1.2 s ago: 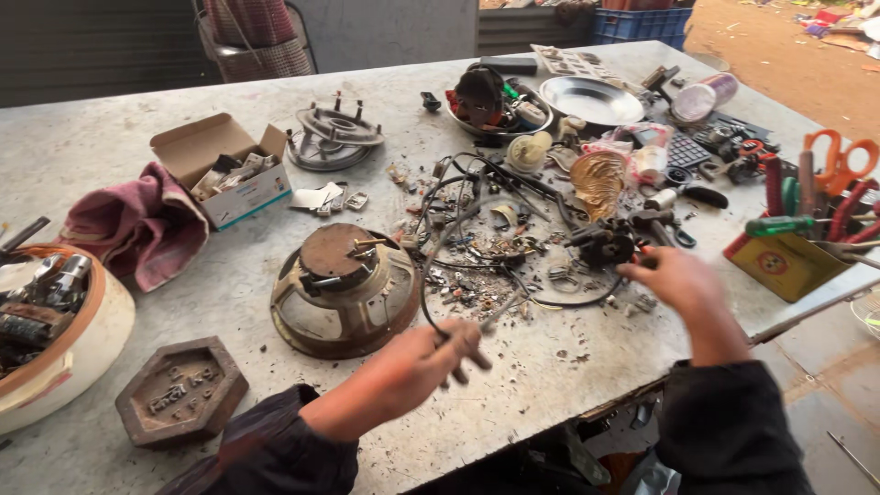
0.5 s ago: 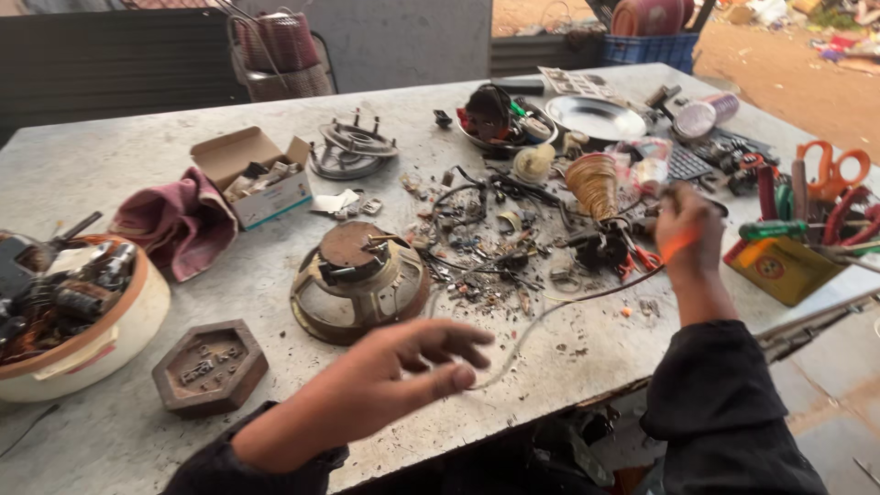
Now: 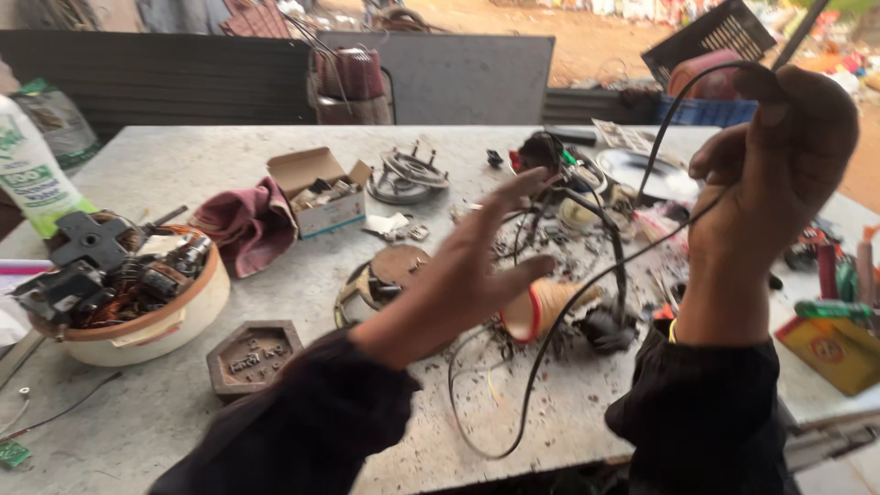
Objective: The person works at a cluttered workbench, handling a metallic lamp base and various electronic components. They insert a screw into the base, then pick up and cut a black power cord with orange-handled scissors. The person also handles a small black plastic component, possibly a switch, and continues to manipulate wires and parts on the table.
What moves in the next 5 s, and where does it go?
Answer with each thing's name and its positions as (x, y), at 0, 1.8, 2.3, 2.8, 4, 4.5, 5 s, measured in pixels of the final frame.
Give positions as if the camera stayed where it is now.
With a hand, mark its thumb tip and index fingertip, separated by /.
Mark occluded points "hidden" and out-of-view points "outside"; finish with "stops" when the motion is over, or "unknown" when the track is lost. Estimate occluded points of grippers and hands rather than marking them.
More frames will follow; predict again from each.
black power cord: (605, 268) (219, 179) (390, 224) (582, 276) (486, 283) (507, 275) (435, 248)
right hand: (774, 116)/(783, 104) (760, 190)/(771, 190) (694, 121)/(633, 113) (731, 212)/(694, 182) (535, 264)/(514, 246) (575, 260)/(563, 240) (451, 426)/(453, 425)

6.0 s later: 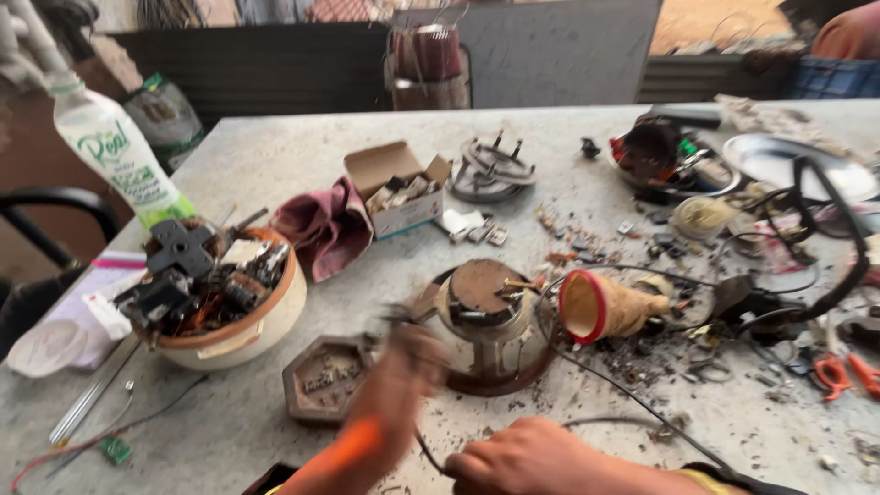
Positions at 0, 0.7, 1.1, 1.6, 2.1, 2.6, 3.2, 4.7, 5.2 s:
black power cord: (410, 357) (441, 384) (506, 456) (434, 307) (399, 176) (407, 257) (455, 278) (425, 203) (510, 269)
left hand: (432, 339)/(430, 326) (476, 368)/(487, 345) (478, 472)/(500, 465) (493, 339)/(477, 313) (466, 165)/(461, 188) (381, 258)/(492, 237) (475, 339)/(558, 297) (414, 171)/(445, 156) (538, 328)/(542, 309)
right hand: (470, 486)/(466, 462) (499, 450)/(493, 442) (544, 408)/(527, 377) (513, 355)/(489, 341) (507, 293)/(496, 288) (543, 287)/(526, 259) (587, 270)/(579, 254) (542, 322)/(513, 299) (614, 266)/(593, 245)

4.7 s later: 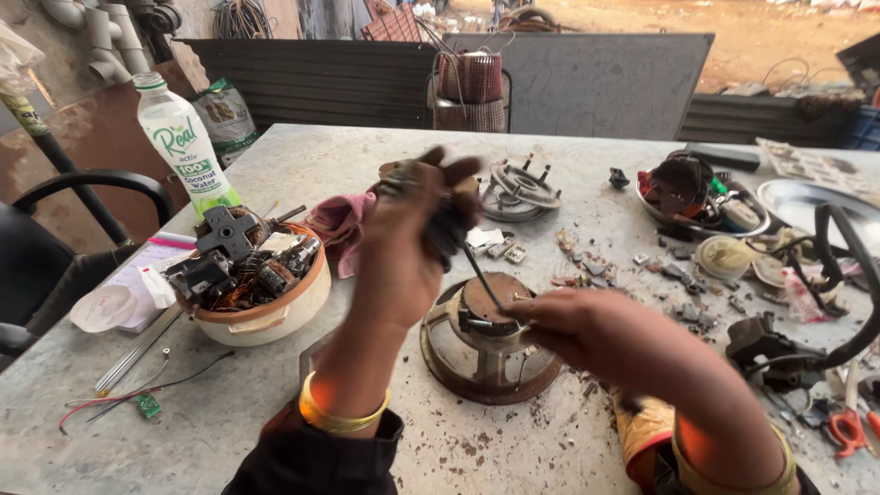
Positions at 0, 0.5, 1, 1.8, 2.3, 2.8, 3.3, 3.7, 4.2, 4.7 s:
black power cord: (440, 213) (509, 279) (478, 231) (514, 245) (489, 237) (534, 295) (544, 382) (528, 368) (520, 381) (524, 382)
tan thread cone with red rim: (643, 433) (643, 433) (643, 433) (643, 433) (643, 433) (664, 353) (678, 352) stops
black power plug: hidden (601, 476) (543, 207) (397, 115) (408, 175) hidden hidden hidden hidden (569, 409)
left hand: (430, 183)/(461, 172) (527, 335)/(536, 321) (455, 207)/(469, 254) (486, 199)/(501, 243) (477, 201)/(492, 249) (513, 257)/(526, 319) (499, 313)/(508, 367) (470, 297)/(489, 339) (547, 395)/(537, 423) (556, 411)/(552, 431)
right hand: (541, 338)/(516, 313) (609, 288)/(592, 267) (547, 292)/(538, 270) (585, 249)/(579, 235) (693, 382)/(671, 318) (684, 368)/(670, 309) (559, 376)/(540, 330) (572, 360)/(541, 347) (640, 382)/(631, 352) (853, 427)/outside

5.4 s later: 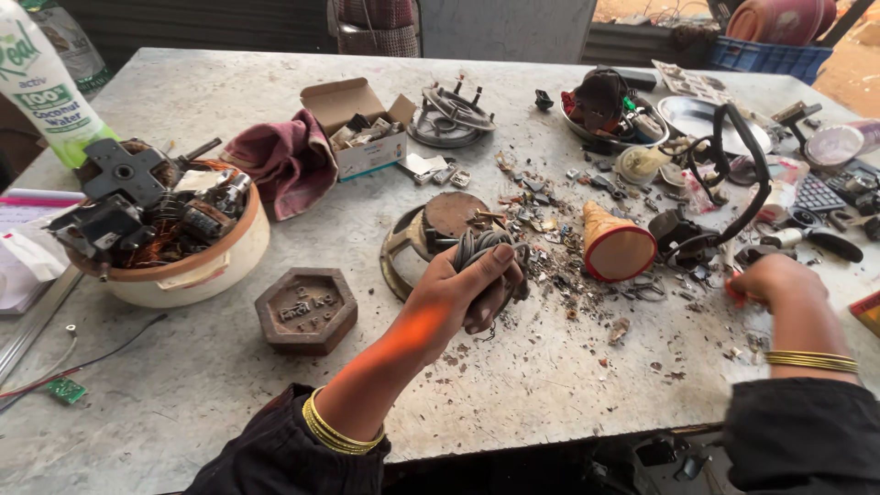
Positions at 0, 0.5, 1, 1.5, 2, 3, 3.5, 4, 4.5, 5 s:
black power cord: (484, 258) (479, 250) (489, 284) (503, 319) (503, 339) (480, 294) (493, 293) (491, 332) (507, 330) (527, 327)
orange-handled scissors: (738, 289) (797, 319) (570, 418) (578, 400) (573, 400) (593, 357) (566, 321) (546, 379) stops
black power plug: hidden hidden (525, 311) (531, 347) (526, 345) (517, 340) stops
left hand: (502, 245)/(512, 282) (483, 231)/(499, 267) (490, 277)/(483, 310) (507, 334)/(495, 359) (510, 367)/(499, 382) (443, 268)/(434, 308) (469, 267)/(465, 302) (510, 318)/(492, 340) (509, 328)/(511, 302) (520, 317)/(525, 302)
right hand: (710, 285)/(751, 289) (790, 326)/(761, 296) (604, 427)/(538, 420) (645, 409)/(531, 418) (624, 401)/(532, 421) (588, 367)/(607, 349) (572, 337)/(571, 309) (511, 333)/(497, 292) (564, 301)/(550, 278) (549, 313)/(538, 297)

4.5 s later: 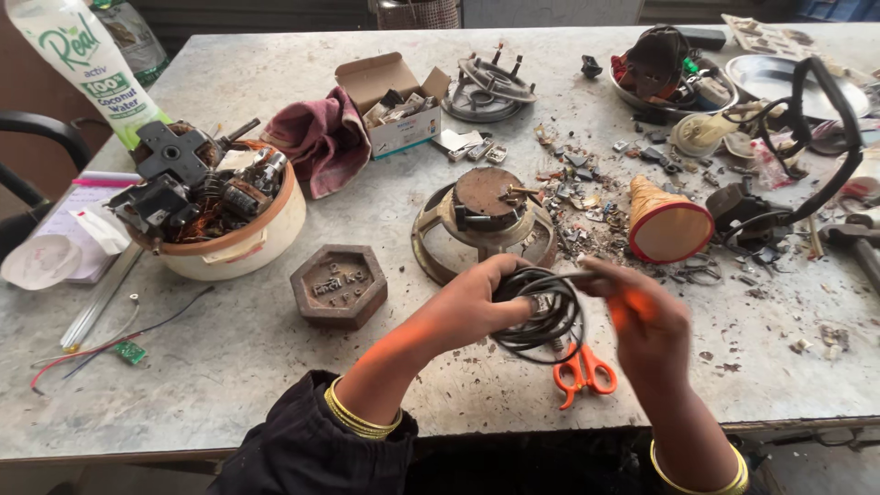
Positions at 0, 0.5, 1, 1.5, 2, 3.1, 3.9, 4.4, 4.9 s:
black power cord: (539, 313) (561, 311) (556, 288) (580, 331) (474, 231) (455, 205) stops
left hand: (541, 311)/(544, 285) (552, 300)/(559, 284) (557, 291)/(552, 266) (573, 318)/(585, 309) (450, 210)/(463, 208) (393, 194)/(409, 181) (406, 195)/(421, 181) stops
right hand: (601, 284)/(587, 259) (585, 296)/(574, 280) (568, 333)/(582, 316) (769, 291)/(768, 296) (857, 298)/(856, 301) (517, 238)/(513, 212) (524, 198)/(519, 185) (507, 234)/(508, 212) (504, 235)/(508, 203)

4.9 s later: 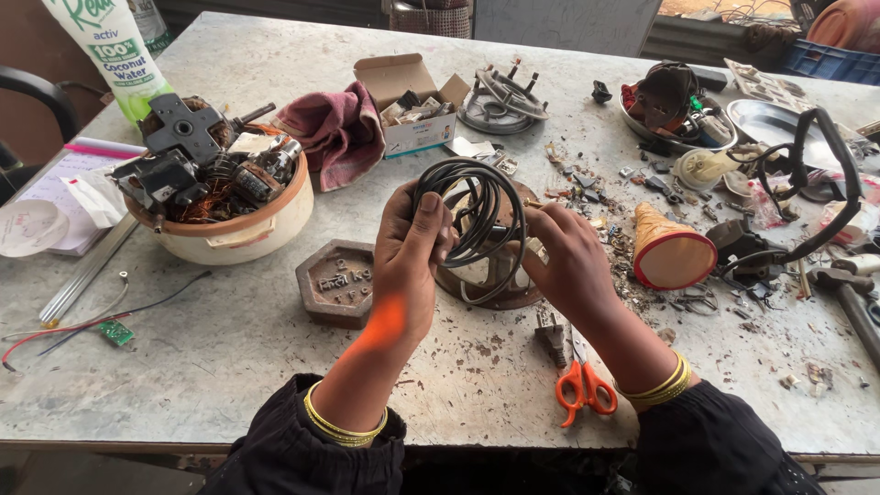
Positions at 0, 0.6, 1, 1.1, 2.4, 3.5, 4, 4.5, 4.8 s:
black power cord: (470, 219) (474, 220) (486, 223) (499, 226) (474, 201) (479, 218) (478, 233) (490, 258) (493, 260)
left hand: (428, 199)/(441, 186) (428, 201)/(441, 189) (431, 207)/(437, 192) (447, 219)/(452, 198) (427, 185)/(438, 185) (464, 224)/(471, 221) (465, 227)/(468, 216) (501, 263)/(492, 235) (494, 246)/(492, 229)
right hand: (510, 248)/(518, 217) (571, 238)/(562, 232) (547, 230)/(541, 221) (525, 215)/(516, 202) (617, 219)/(604, 195) (494, 274)/(498, 244) (613, 257)/(622, 255) (545, 251)/(530, 236) (563, 270)/(542, 263)

